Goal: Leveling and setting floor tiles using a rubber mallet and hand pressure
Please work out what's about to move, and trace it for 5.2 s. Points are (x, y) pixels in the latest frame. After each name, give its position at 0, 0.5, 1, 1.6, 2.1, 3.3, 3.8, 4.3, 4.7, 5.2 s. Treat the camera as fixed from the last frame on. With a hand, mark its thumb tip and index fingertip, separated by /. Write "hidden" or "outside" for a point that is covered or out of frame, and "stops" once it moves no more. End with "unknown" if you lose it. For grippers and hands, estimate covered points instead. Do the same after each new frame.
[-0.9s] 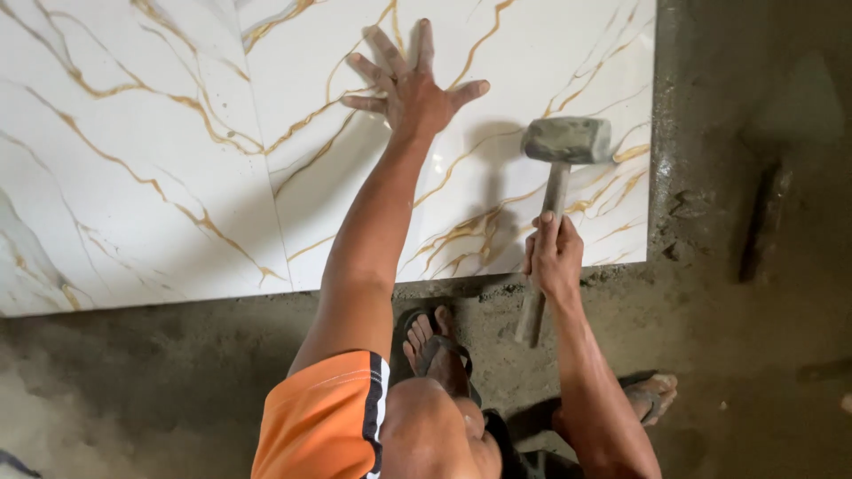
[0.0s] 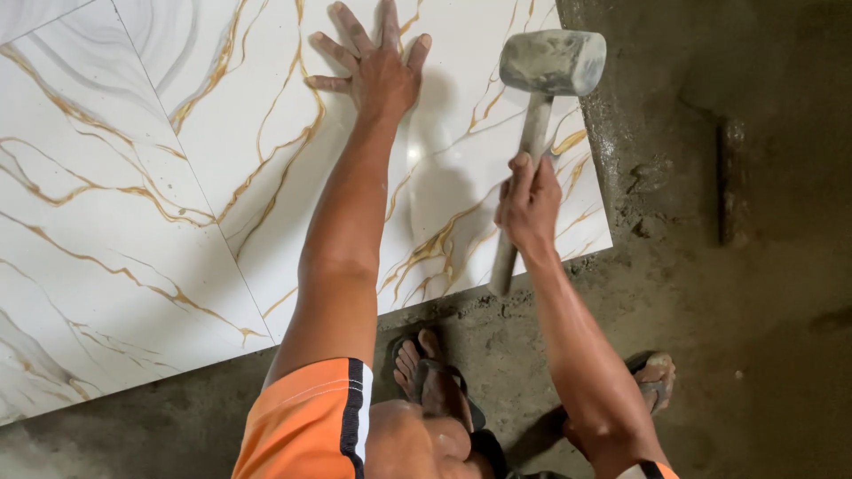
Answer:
rubber mallet: (537, 122) (523, 38) (499, 11) (499, 20) outside (459, 32) (794, 239) (790, 309) (785, 369) (785, 369)
left hand: (422, 37)/(384, 1) outside unknown
right hand: (523, 158)/(509, 170) (516, 89)/(508, 119) (500, 69)/(489, 100) (484, 84)/(480, 104) (476, 25)/(483, 57) (463, 87)/(465, 116) (755, 281)/(764, 286) unknown

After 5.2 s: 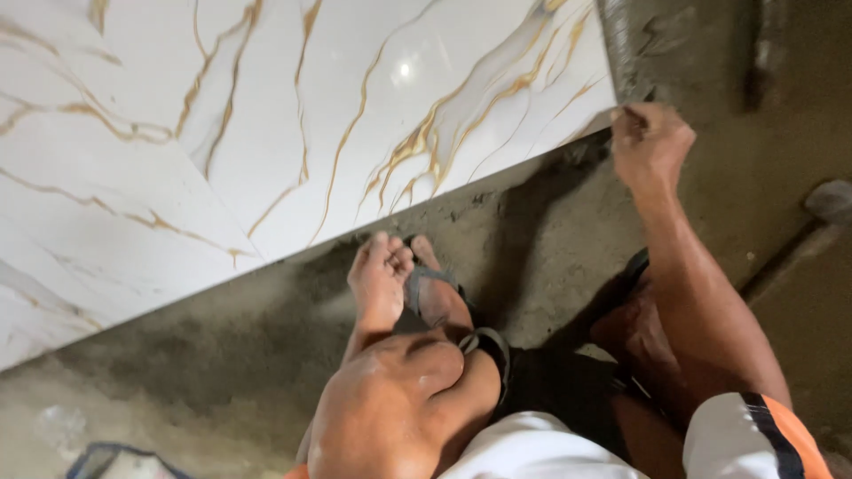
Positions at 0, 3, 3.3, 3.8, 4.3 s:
pointed mason's trowel: (764, 33) outside (704, 44) (756, 121) (716, 153)
left hand: (383, 237)/(389, 239) (439, 248)/(419, 227) (446, 261)/(435, 230) (446, 275)/(441, 245) (448, 275)/(442, 247)
right hand: (615, 118)/(621, 116) outside (764, 82)/(767, 33) (827, 162)/(842, 108) (772, 188)/(772, 141)

